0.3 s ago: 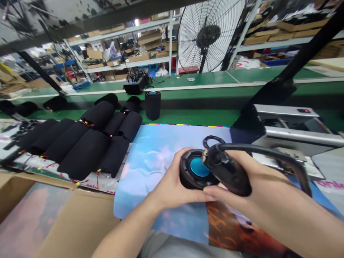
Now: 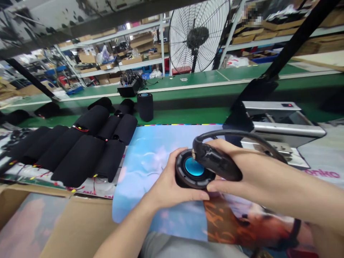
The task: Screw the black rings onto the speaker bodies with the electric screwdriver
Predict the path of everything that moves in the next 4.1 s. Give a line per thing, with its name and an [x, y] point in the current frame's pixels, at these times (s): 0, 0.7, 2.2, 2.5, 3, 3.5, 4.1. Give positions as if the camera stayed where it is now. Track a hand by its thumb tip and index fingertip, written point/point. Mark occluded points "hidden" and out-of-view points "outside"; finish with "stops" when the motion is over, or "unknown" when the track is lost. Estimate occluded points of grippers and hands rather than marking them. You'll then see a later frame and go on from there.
black cylindrical speaker with blue center: [193, 170] [208, 169] [260, 177] [260, 176] [261, 177] [263, 174] [266, 173]
left hand: [214, 204]/[188, 150] [228, 185]/[206, 148] [294, 209]/[254, 156] [295, 210]/[253, 155] [292, 208]/[254, 155] [310, 218]/[249, 151] [313, 216]/[256, 154]
right hand: [208, 177]/[197, 157] outside unknown

